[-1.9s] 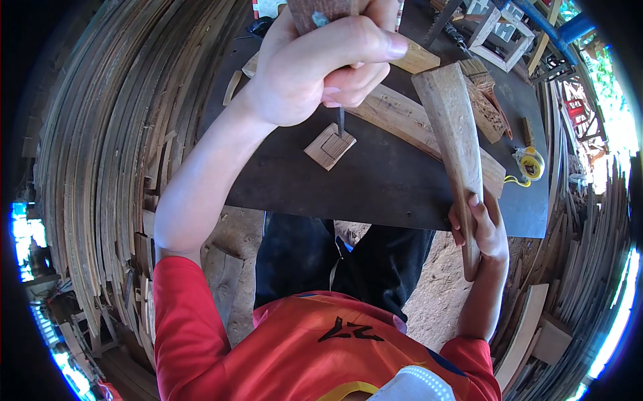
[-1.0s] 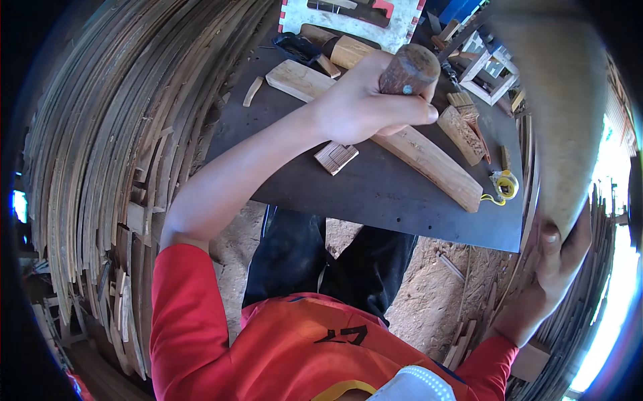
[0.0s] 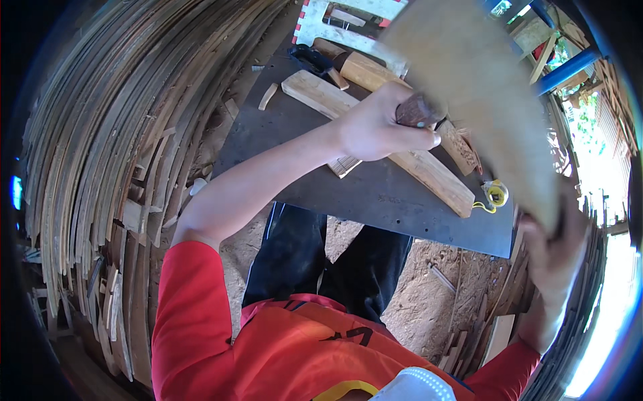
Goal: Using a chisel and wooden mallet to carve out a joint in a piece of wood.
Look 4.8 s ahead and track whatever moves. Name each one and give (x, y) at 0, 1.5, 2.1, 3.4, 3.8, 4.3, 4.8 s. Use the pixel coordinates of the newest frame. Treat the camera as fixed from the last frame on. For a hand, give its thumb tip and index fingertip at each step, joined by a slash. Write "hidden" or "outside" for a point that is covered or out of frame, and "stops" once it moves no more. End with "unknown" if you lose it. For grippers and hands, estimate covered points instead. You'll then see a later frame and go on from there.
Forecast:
wooden-handled chisel: (412, 113) (400, 105) (397, 94) (364, 83) (375, 84) (380, 86) (424, 100)
wooden club mallet: (497, 115) (396, 206) (396, 193) (415, 184) (417, 182) (416, 183) (424, 186)
left hand: (436, 141)/(434, 136) (422, 143)/(400, 136) (422, 129)/(402, 125) (386, 75)/(367, 86) (399, 88)/(378, 97) (404, 97)/(384, 104) (448, 134)/(425, 131)
right hand: (516, 222)/(541, 177) (413, 247)/(435, 232) (412, 233)/(432, 215) (429, 222)/(431, 220) (432, 221)/(430, 220) (431, 221)/(430, 220) (437, 218)/(431, 215)

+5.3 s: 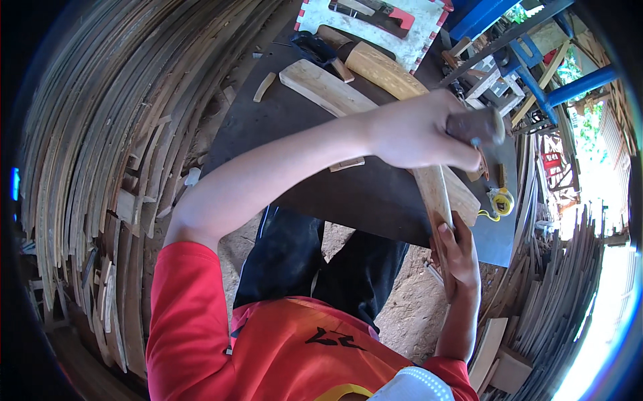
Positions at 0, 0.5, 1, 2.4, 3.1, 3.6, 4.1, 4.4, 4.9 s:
wooden-handled chisel: (462, 127) (465, 142) (415, 86) (457, 118) (445, 114) (437, 112) (433, 113) (433, 110) (381, 75)
wooden club mallet: (435, 198) (436, 204) (432, 192) (625, 189) (621, 174) (451, 203) (406, 200) (404, 199) (403, 193)
left hand: (469, 166)/(455, 162) (468, 179)/(453, 174) (452, 100)/(416, 100) (466, 165)/(453, 151) (456, 160)/(447, 147) (443, 157)/(428, 145) (442, 157)/(427, 147) (442, 154)/(427, 146) (406, 67)/(386, 76)
right hand: (442, 223)/(437, 214) (441, 224)/(436, 216) (443, 224)/(435, 219) (591, 270)/(592, 227) (573, 263)/(571, 222) (447, 246)/(452, 241) (418, 241)/(438, 227) stops

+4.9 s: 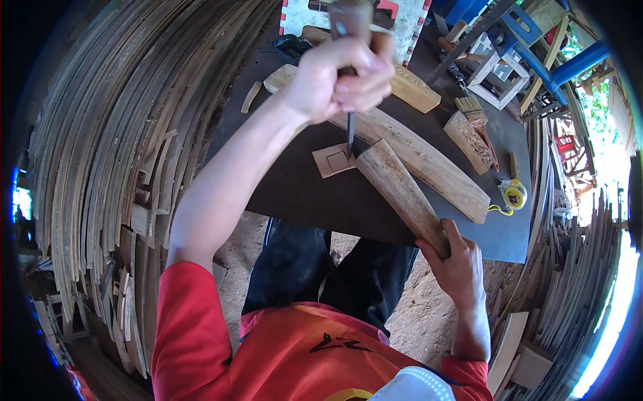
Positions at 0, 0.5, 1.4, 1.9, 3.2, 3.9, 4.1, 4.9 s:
wooden-handled chisel: (351, 72) (284, 73) (336, 85) (349, 85) (399, 100) (384, 80) (387, 78) (414, 103)
wooden club mallet: (404, 193) (402, 193) (417, 185) (417, 185) (425, 188) (423, 188) (460, 170) (550, 139)
left hand: (377, 58)/(358, 72) (277, 23)/(270, 53) (349, 63)/(343, 73) (374, 62)/(359, 72) (448, 108)/(407, 106) (424, 68)/(392, 73) (430, 62)/(397, 69) (441, 131)/(417, 124)
right hand: (420, 244)/(442, 227) (422, 242)/(443, 226) (437, 232)/(446, 224) (438, 232)/(447, 225) (443, 228)/(448, 223) (442, 227)/(447, 224) (469, 222)/(467, 219) (551, 253)/(558, 197)

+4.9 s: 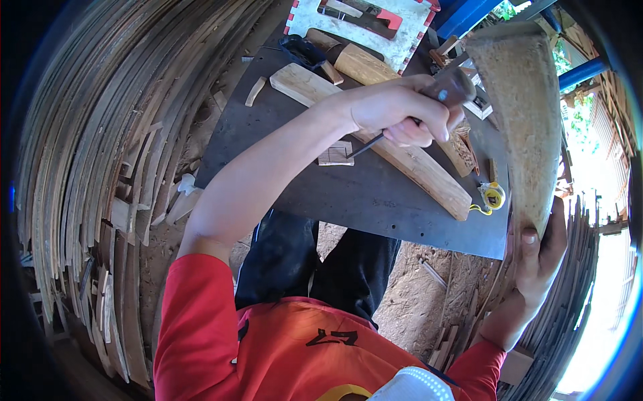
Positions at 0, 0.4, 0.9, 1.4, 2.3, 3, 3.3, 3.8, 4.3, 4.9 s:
wooden-handled chisel: (422, 110) (404, 89) (406, 100) (411, 97) (413, 94) (357, 133) (298, 182) (279, 204) (279, 196) (264, 209)
wooden club mallet: (529, 145) (591, 138) (505, 98) (535, 112) (439, 187) (389, 197) (383, 196) (391, 192) (382, 197) (379, 196)
left hand: (442, 135)/(423, 128) (430, 104)/(404, 100) (425, 121)/(407, 119) (427, 125)/(409, 119) (443, 118)/(431, 115) (359, 189)/(358, 163) (322, 253)/(318, 210) (307, 260)/(293, 234) (309, 263)/(311, 223) (294, 262)/(287, 230)
right hand: (532, 234)/(535, 194) (569, 208)/(565, 169) (544, 196)/(555, 166) (532, 186)/(540, 160) (445, 235)/(452, 236) (410, 239)/(430, 223) (406, 241)/(427, 226) (411, 235)/(431, 220) (405, 239)/(428, 223) (404, 239)/(428, 226)

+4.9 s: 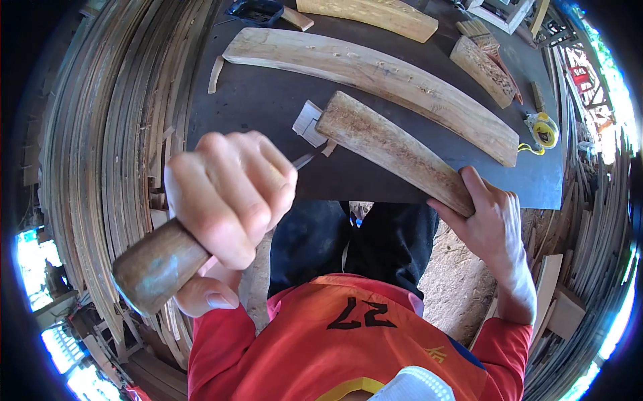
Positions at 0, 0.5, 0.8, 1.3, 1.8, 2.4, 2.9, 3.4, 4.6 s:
wooden-handled chisel: (186, 249) (187, 237) (187, 238) (187, 234) (214, 241) (166, 201) (181, 134) (214, 75) (245, 68)
wooden club mallet: (397, 150) (397, 143) (393, 147) (395, 148) (396, 146) (411, 152) (419, 152) stops
left hand: (229, 306)/(229, 257) (242, 286)/(237, 249) (249, 286)/(239, 248) (253, 285)/(245, 243) (223, 276)/(228, 252) (93, 231)/(130, 231) (162, 122)/(206, 141) (240, 62)/(257, 101) (294, 16)/(268, 69)
right hand: (436, 203)/(466, 183) (436, 203)/(466, 180) (435, 203)/(465, 178) (433, 198)/(462, 177) (434, 197)/(462, 177) (445, 212)/(470, 189) (450, 208)/(476, 189) stops

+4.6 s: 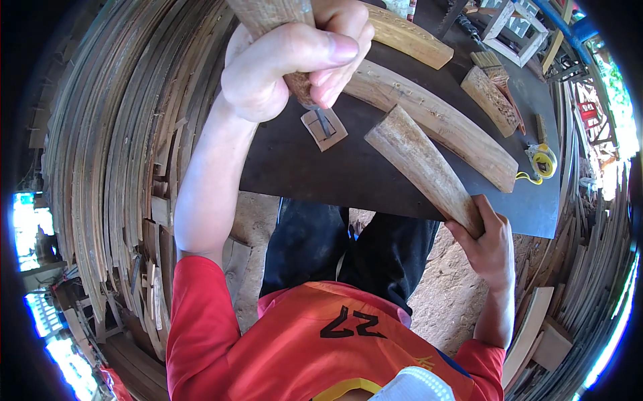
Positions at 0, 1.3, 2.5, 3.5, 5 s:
wooden-handled chisel: (293, 70) (307, 68) (334, 33) (209, 201) (320, 58)
wooden club mallet: (424, 167) (423, 168) (553, 128) (423, 162) (425, 155)
left hand: (343, 37)/(309, 75) (364, 43)/(318, 71) (379, 66)/(347, 84) (189, 244)/(236, 223) outside/(304, 26)
right hand: (447, 225)/(471, 207) (447, 225)/(470, 208) (535, 222)/(533, 178) (448, 214)/(472, 201) (454, 209)/(470, 201)

